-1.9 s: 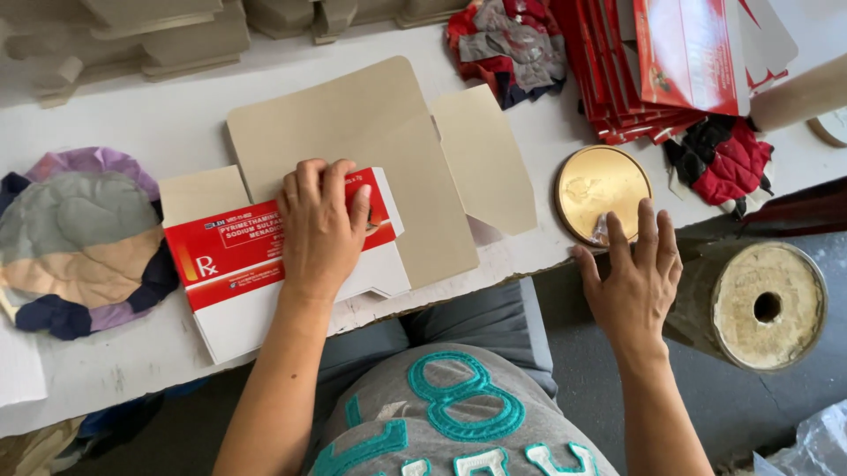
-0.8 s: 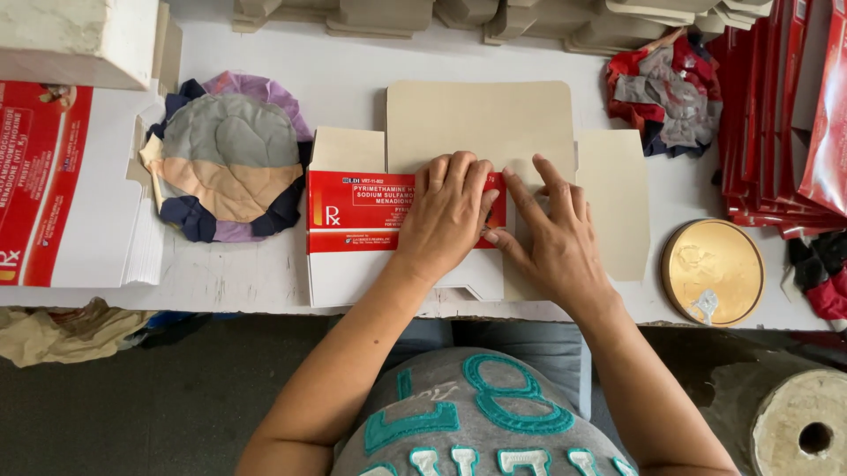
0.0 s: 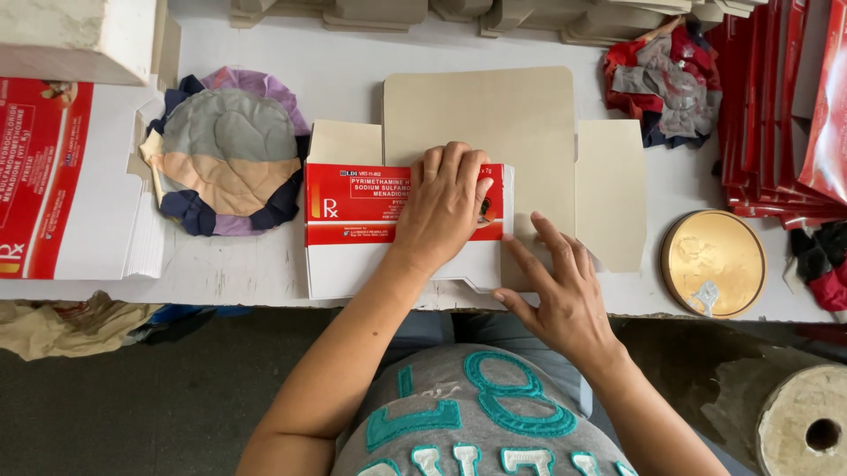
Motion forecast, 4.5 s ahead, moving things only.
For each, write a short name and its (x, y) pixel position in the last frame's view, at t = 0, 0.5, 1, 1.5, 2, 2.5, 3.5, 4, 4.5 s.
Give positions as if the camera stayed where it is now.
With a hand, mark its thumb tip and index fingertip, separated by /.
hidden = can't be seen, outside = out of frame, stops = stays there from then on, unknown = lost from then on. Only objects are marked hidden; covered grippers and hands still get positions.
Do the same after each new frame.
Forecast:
round multicolored patchwork cloth pad: (228, 153) (228, 153) (228, 153) (228, 153) (228, 153) (228, 153) (356, 155) (448, 209) (441, 262)
left hand: (490, 182)/(483, 161) (488, 182)/(482, 162) (488, 183)/(482, 163) (481, 183)/(475, 169) (429, 183)/(423, 165) (438, 210)/(407, 163) (388, 150)/(405, 110) (490, 211)/(488, 196) (444, 253)/(494, 232)
right hand: (494, 294)/(508, 237) (494, 294)/(511, 238) (529, 245)/(547, 195) (580, 217)/(615, 155) (508, 216)/(526, 158) (476, 257)/(533, 150) (526, 208)/(535, 153) stops

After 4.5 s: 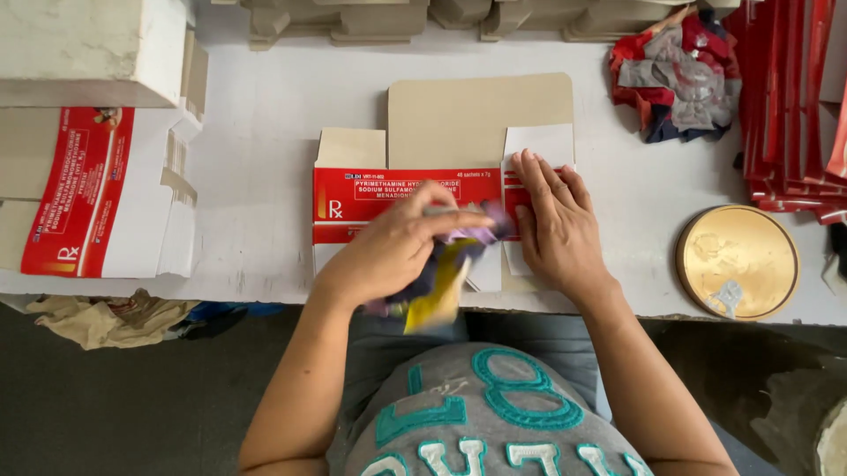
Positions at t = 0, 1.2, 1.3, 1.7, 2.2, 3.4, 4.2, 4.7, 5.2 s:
red and white medicine carton: hidden hidden hidden hidden hidden (458, 185) (466, 191) (483, 192) (474, 189)
round multicolored patchwork cloth pad: (434, 262) (253, 152) (237, 148) (229, 175) stops
left hand: (441, 254)/(489, 233) (277, 131)/(249, 122) (270, 139)/(246, 120) (377, 186)/(365, 141) (358, 183)/(331, 123) (397, 189)/(377, 161) (486, 185)/(483, 161) (496, 181)/(484, 154) (494, 187)/(482, 160)
right hand: (524, 209)/(526, 156) (476, 246)/(531, 148) (478, 246)/(531, 149) (481, 254)/(531, 157) outside (488, 249)/(524, 153) (584, 258)/(637, 212) (684, 307)/(735, 285) (523, 236)/(544, 178)

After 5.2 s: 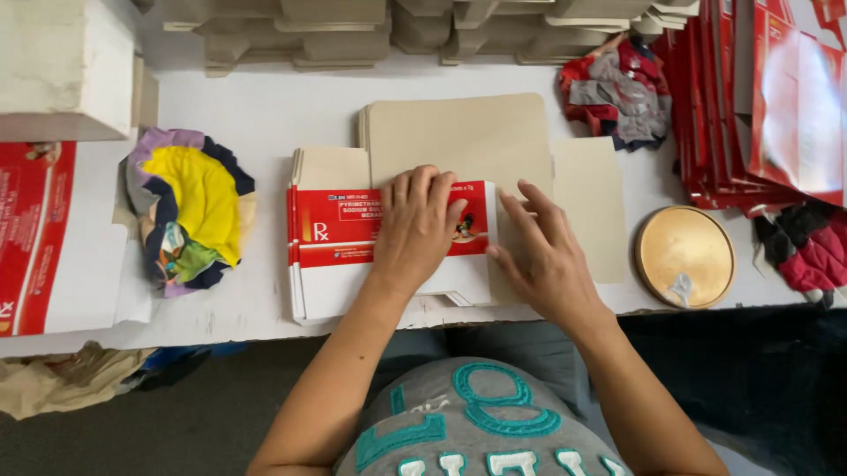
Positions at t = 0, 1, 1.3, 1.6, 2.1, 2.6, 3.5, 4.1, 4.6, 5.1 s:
red and white medicine carton: (443, 206) (437, 209) (435, 209) (435, 209) (433, 210) (432, 209) (418, 211) (419, 208) stops
left hand: (463, 203)/(449, 177) (458, 205)/(446, 181) (457, 204)/(444, 180) (457, 205)/(444, 181) (457, 206)/(444, 183) (451, 204)/(441, 185) (444, 202)/(441, 187) (472, 233)/(441, 184) (467, 230)/(440, 181) (365, 203)/(347, 193)
right hand: (496, 248)/(510, 191) (478, 309)/(486, 251) (477, 308)/(489, 251) (476, 275)/(494, 217) (471, 245)/(490, 194) (601, 217)/(643, 159) (486, 221)/(487, 173) (454, 270)/(488, 171) stops

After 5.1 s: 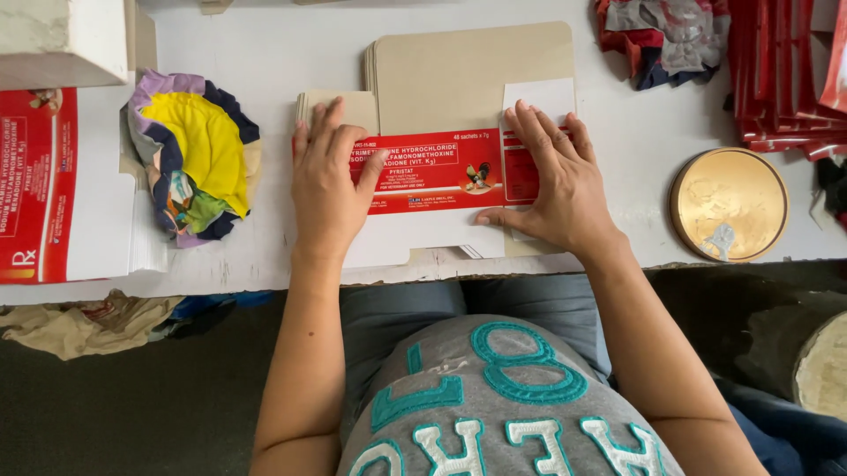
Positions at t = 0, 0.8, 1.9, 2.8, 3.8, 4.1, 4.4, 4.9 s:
red and white medicine carton: (441, 152) (442, 153) (447, 158) (451, 154) (441, 169) (441, 169) hidden hidden
red and white medicine carton: hidden hidden hidden hidden hidden outside (467, 80) (441, 149)
round multicolored patchwork cloth pad: (193, 157) (193, 157) (424, 159) (207, 155) (216, 137) stops
left hand: (381, 150)/(361, 140) (392, 155)/(363, 111) (474, 163)/(488, 119) (324, 165)/(325, 92) (504, 214)/(492, 142) (503, 214)/(495, 143) (497, 203)/(481, 135) (276, 125)/(271, 79)
right hand: (476, 230)/(522, 109) (477, 230)/(526, 105) (523, 172)/(540, 103) (487, 222)/(544, 106) (509, 22)/outside outside (531, 199)/(509, 141) (481, 202)/(512, 112)

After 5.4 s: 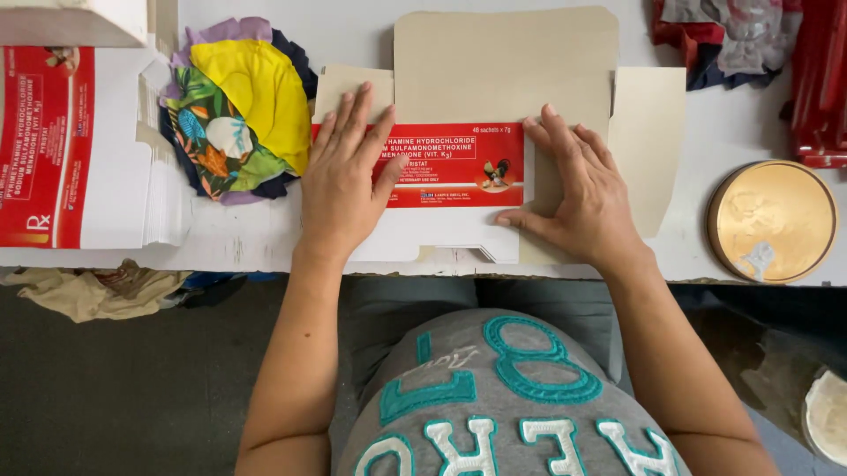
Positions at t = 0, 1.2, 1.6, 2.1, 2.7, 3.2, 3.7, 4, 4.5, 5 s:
red and white medicine carton: (471, 145) (492, 153) (480, 145) (468, 148) (469, 148) (467, 148) (453, 148) stops
left hand: (408, 157)/(392, 109) (508, 138)/(503, 110) (511, 140)/(503, 112) (507, 144)/(499, 114) (507, 142)/(500, 116) (503, 139)/(495, 116) (499, 142)/(492, 124) (504, 143)/(495, 122) (529, 172)/(495, 121) (534, 221)/(512, 148)
right hand: (498, 225)/(551, 106) (717, 269)/(773, 244) (559, 201)/(589, 133) (514, 180)/(524, 121) (516, 248)/(520, 201) (636, 198)/(685, 148) (538, 186)/(589, 107) (532, 177)/(539, 123) (487, 228)/(543, 114) (545, 167)/(542, 112)

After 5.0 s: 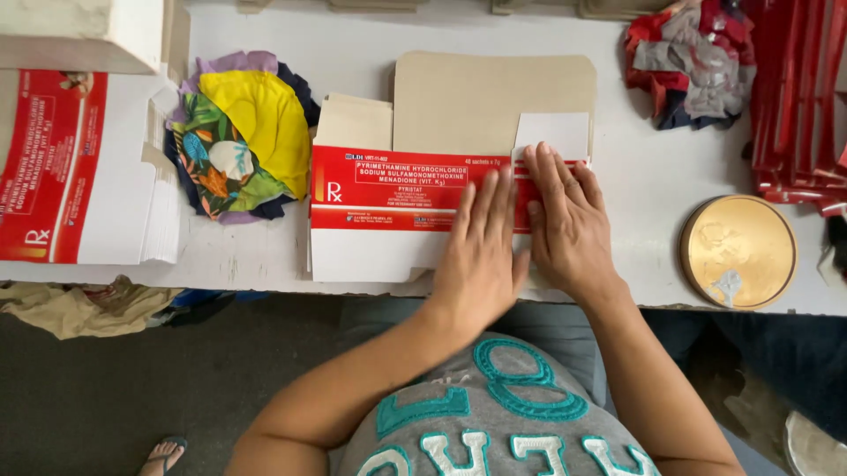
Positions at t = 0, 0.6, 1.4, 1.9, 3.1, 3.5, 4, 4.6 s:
red and white medicine carton: (451, 176) (458, 195) (458, 195) hidden hidden hidden hidden hidden
red and white medicine carton: hidden hidden outside (470, 166) (462, 171) (481, 179) (480, 173) (471, 175)
left hand: (530, 251)/(509, 181) (530, 244)/(520, 162) (531, 244)/(525, 163) (442, 183)/(444, 150) (428, 175)/(447, 130) (501, 161)/(492, 137) (504, 154)/(493, 131) (503, 164)/(494, 142)
right hand: (540, 200)/(538, 149) (536, 169)/(550, 89) (584, 83)/(570, 34) (519, 219)/(548, 146) (483, 248)/(528, 154) (685, 280)/(759, 248) (708, 292)/(762, 264) (520, 201)/(523, 152)

